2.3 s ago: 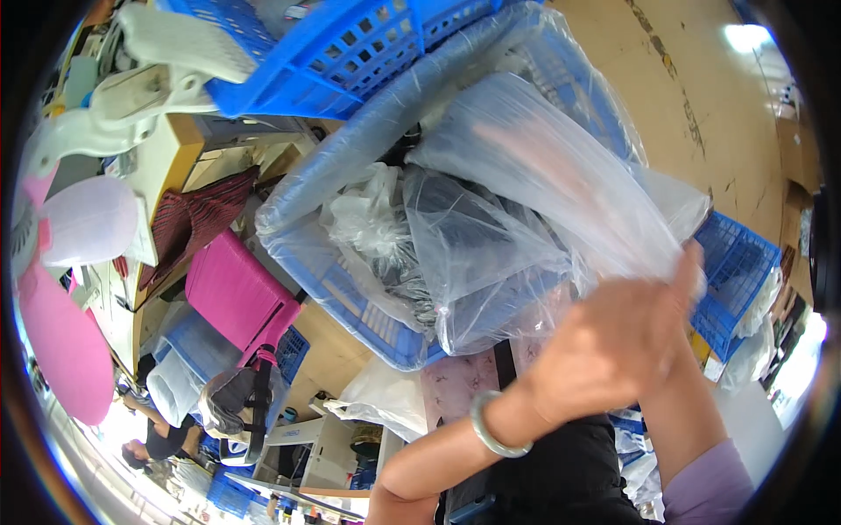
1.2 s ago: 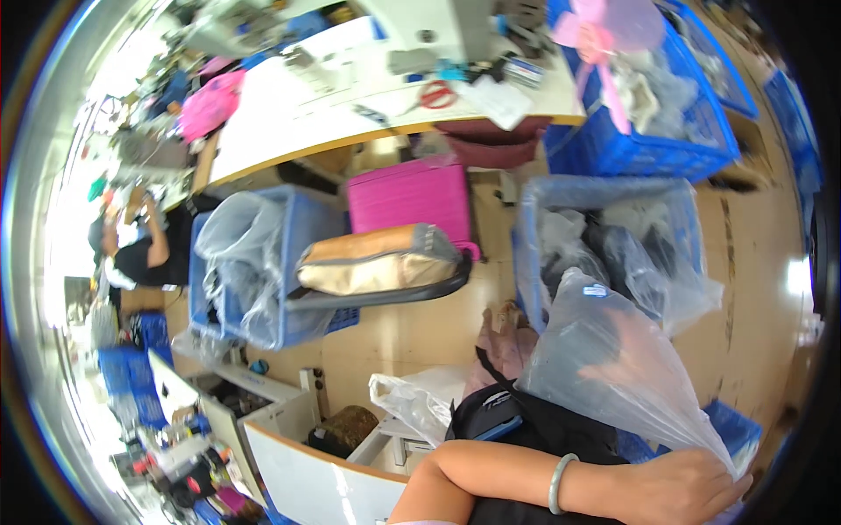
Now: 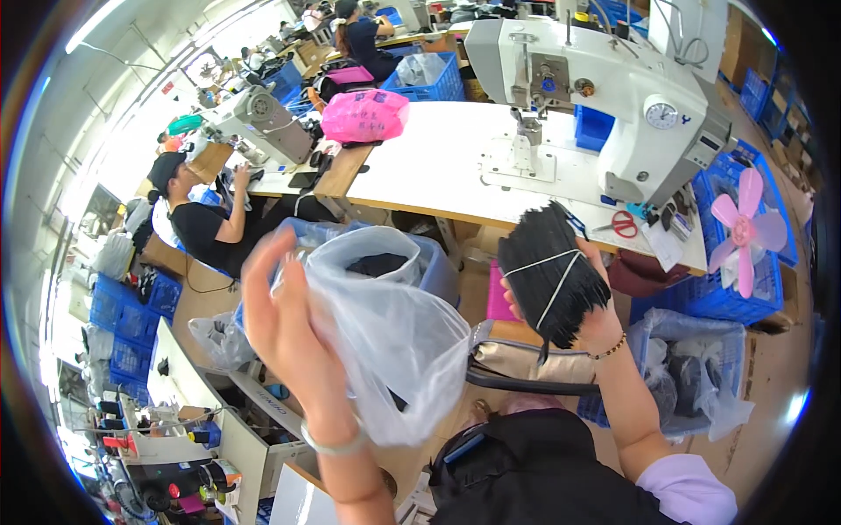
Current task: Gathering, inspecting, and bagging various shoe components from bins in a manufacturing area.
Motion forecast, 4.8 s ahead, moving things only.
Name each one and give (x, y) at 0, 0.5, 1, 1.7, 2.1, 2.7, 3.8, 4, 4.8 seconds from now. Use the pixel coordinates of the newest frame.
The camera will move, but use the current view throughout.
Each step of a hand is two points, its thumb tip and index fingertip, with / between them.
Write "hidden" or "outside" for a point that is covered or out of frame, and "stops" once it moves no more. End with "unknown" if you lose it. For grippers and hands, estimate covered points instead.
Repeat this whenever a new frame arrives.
clear plastic bag of dark shoe parts: (394, 348) (389, 151) (428, 165) stops
banded bundle of black shoe pieces: (552, 273) (538, 257) (477, 230) (381, 284) (381, 277) (397, 262) (487, 178) (490, 175) (499, 179)
left hand: (300, 259)/(296, 233) (321, 56)/(323, 52) (385, 139)/(382, 129) (372, 282)/(400, 286) (383, 281)/(400, 291) (370, 279)/(366, 273) (488, 198)/(482, 195) (490, 200)/(492, 186) (498, 193)/(501, 179)
right hand: (577, 241)/(523, 253) (563, 240)/(537, 238) (484, 219)/(485, 221) (400, 245)/(410, 249) (393, 275)/(387, 289) (400, 254)/(400, 261) (484, 178)/(509, 178) (484, 180)/(499, 177) (510, 175)/(515, 177)

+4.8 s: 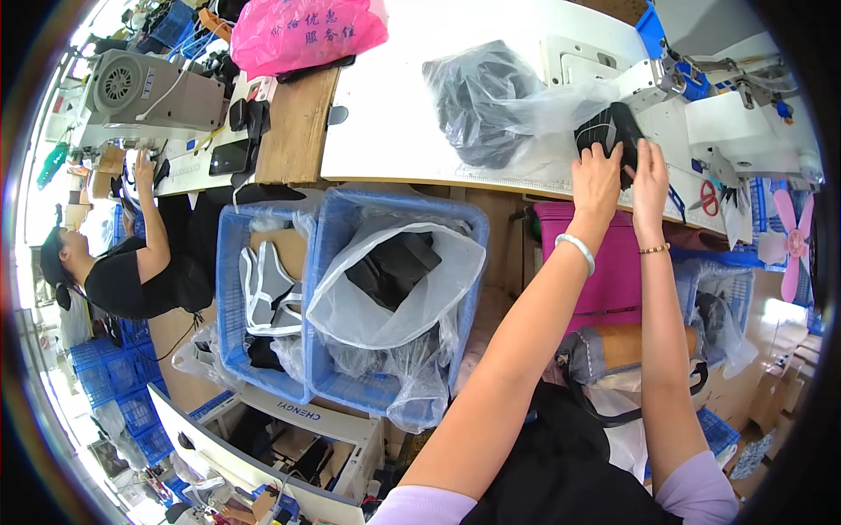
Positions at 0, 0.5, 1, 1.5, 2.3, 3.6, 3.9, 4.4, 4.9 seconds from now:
narrow black shoe piece: (628, 134) (701, 75) (564, 196) (499, 287) (524, 271) (613, 182) (573, 191) (552, 187) (528, 186)
wide black shoe upper panel: hidden hidden hidden (401, 264) (453, 335) (534, 323) (530, 331) (520, 332) (510, 327)
left hand: (607, 165)/(610, 141) (615, 174)/(616, 150) (488, 230)/(509, 217) (380, 269)/(383, 272) (427, 366)/(422, 368) (531, 292)/(531, 248) (537, 286)/(530, 254) (514, 264)/(521, 260) (481, 256)/(492, 275)
right hand: (635, 146)/(631, 143) (692, 73)/(684, 66) (573, 201)/(565, 195) (504, 298)/(501, 281) (539, 270)/(524, 263) (605, 230)/(613, 176) (559, 228)/(578, 169) (541, 224)/(551, 177) (557, 200)/(530, 192)

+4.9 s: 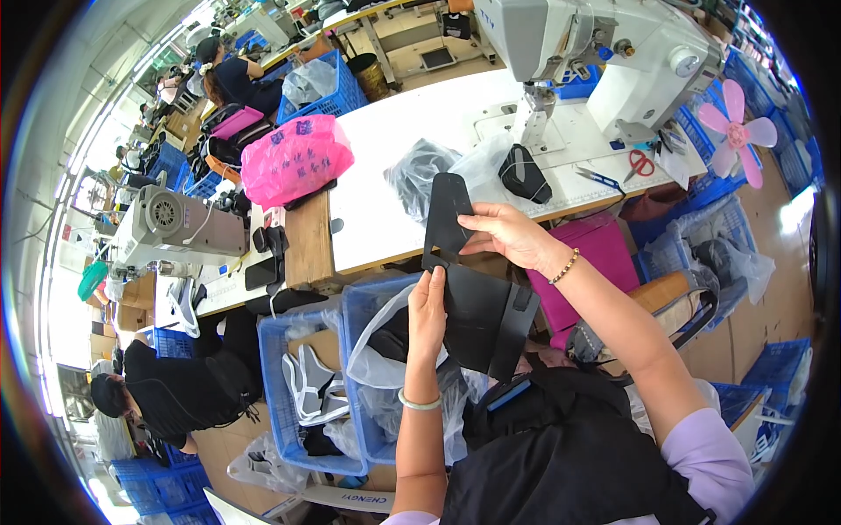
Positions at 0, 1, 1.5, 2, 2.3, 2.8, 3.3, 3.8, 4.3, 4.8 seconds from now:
narrow black shoe piece: (447, 218) (430, 241) (431, 244) (510, 204) (575, 222) (557, 206) (557, 171) (530, 184) hidden hidden
wide black shoe upper panel: (486, 318) (485, 316) (485, 319) (480, 338) (434, 336) (402, 337) hidden hidden hidden hidden
left hand: (436, 267)/(452, 280) (437, 285)/(452, 284) (437, 288)/(451, 288) (429, 318)/(435, 329) (390, 341)/(394, 346) (364, 351)/(362, 352) (508, 175)/(507, 169) (503, 181)/(505, 175) (504, 171)/(500, 169) (509, 176)/(504, 172)
right hand: (464, 218)/(452, 222) (442, 236)/(439, 238) (439, 238)/(439, 236) (518, 199)/(513, 204) (583, 218)/(576, 218) (557, 197)/(554, 202) (565, 181)/(561, 167) (543, 199)/(528, 177) (536, 190)/(523, 174) (524, 197)/(527, 175)

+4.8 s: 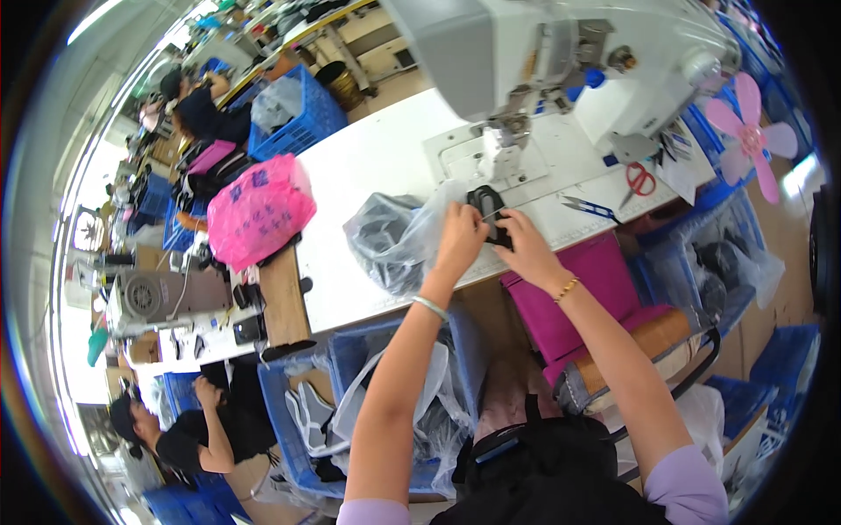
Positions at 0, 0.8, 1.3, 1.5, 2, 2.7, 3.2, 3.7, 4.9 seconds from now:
clear plastic bag of dark shoe parts: (394, 239) (394, 239) (338, 347) (329, 467) (361, 480) (402, 461) (383, 479) (375, 494) (392, 479)
banded bundle of black shoe pieces: (489, 214) (495, 214) (495, 214) (495, 214) (495, 214) (492, 223) (455, 261) (433, 409) (324, 276)
left hand: (480, 223)/(475, 219) (451, 406)/(452, 406) (410, 438)/(429, 429) (404, 471)/(428, 449) (429, 487)/(437, 478) (409, 504)/(414, 497) (384, 523)/(392, 516) outside (404, 465)/(405, 465)
right hand: (499, 249)/(501, 223) (417, 251)/(416, 203) (317, 313)/(327, 313) (317, 451)/(326, 446) (400, 456)/(383, 449) (496, 207)/(510, 215) (462, 243)/(460, 247) (442, 392)/(440, 394) (315, 272)/(341, 269)

